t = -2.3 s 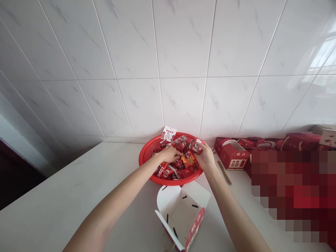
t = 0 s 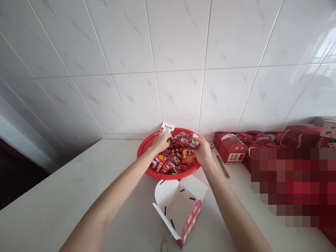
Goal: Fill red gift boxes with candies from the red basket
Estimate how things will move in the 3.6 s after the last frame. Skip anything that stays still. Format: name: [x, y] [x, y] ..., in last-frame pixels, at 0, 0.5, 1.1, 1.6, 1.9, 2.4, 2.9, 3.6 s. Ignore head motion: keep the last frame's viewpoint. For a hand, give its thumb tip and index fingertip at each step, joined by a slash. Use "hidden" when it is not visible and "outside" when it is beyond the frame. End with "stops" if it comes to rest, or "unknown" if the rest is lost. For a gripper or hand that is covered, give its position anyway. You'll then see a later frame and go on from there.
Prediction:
bunch of red and white candy packets: [194, 141] [193, 141] [193, 141] [187, 141] [196, 139] [195, 138] [199, 137] [175, 186]
left hand: [167, 144]/[171, 142] [171, 143]/[171, 144] [172, 138]/[172, 135] [178, 137]/[179, 134] [172, 143]/[175, 144] [178, 147]/[176, 146] [178, 134]/[178, 137] [162, 219]/[163, 198]
right hand: [193, 137]/[194, 136] [192, 137]/[194, 136] [191, 137]/[192, 136] [186, 139]/[187, 137] [195, 133]/[195, 133] [195, 133]/[194, 133] [200, 132]/[199, 133] [179, 192]/[182, 194]

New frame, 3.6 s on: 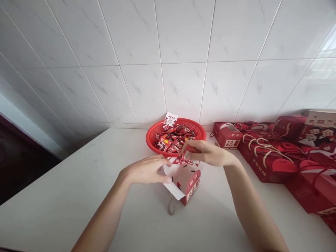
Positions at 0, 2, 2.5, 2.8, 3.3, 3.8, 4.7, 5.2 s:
red gift box with twine handles: [183, 183] [183, 190] [183, 192] [183, 192] [187, 193] [188, 193] [186, 181] [187, 180]
bunch of red and white candy packets: [182, 153] [184, 190] hidden hidden hidden hidden hidden hidden
right hand: [185, 156]/[187, 159] [198, 180]/[183, 161] [191, 188]/[187, 179] [186, 197]/[192, 192] [201, 171]/[194, 167] [198, 181]/[194, 177] [188, 176]/[185, 172] [190, 174]/[187, 171]

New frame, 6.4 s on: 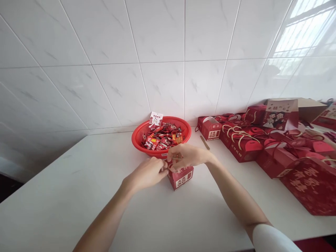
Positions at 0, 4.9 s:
red gift box with twine handles: [180, 174] [219, 140]

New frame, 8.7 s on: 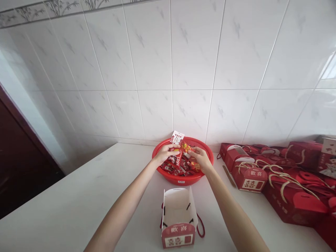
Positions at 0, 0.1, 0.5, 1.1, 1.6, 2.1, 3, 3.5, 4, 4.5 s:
bunch of red and gold candy packets: [186, 148] [191, 145] [195, 145] [195, 144] [194, 146] [193, 149] [195, 147] stops
left hand: [179, 152]/[179, 147] [176, 150]/[176, 146] [180, 159]/[182, 156] [181, 155]/[182, 153] [176, 155]/[178, 152] [180, 151]/[178, 151] [180, 174]/[184, 172] [180, 178]/[185, 173] [185, 169]/[183, 172] [188, 161]/[186, 167]
right hand: [186, 150]/[190, 150] [190, 147]/[193, 150] [196, 146]/[199, 149] [194, 146]/[195, 147] [195, 147]/[196, 148] [192, 147]/[193, 148] [195, 145]/[197, 147] [195, 145]/[197, 147] stops

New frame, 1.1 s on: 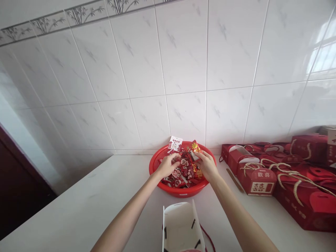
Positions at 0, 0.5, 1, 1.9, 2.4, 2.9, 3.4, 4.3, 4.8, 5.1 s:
left hand: [181, 163]/[183, 160] [176, 163]/[178, 159] [179, 158]/[178, 159] [182, 185]/[186, 182] [182, 189]/[187, 183] [187, 178]/[185, 182] [190, 169]/[188, 176] [177, 155]/[180, 158] [181, 156]/[184, 158] [188, 161]/[186, 165]

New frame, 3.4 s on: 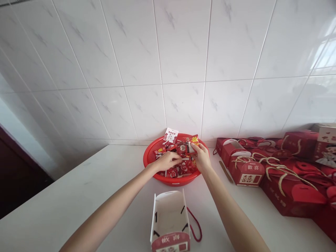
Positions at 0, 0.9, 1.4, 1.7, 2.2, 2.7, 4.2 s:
left hand: [182, 161]/[181, 167] [171, 146]/[173, 150] [175, 148]/[178, 150] [181, 153]/[179, 156] [179, 149]/[175, 157] [176, 150]/[177, 155] [175, 154]/[174, 146]

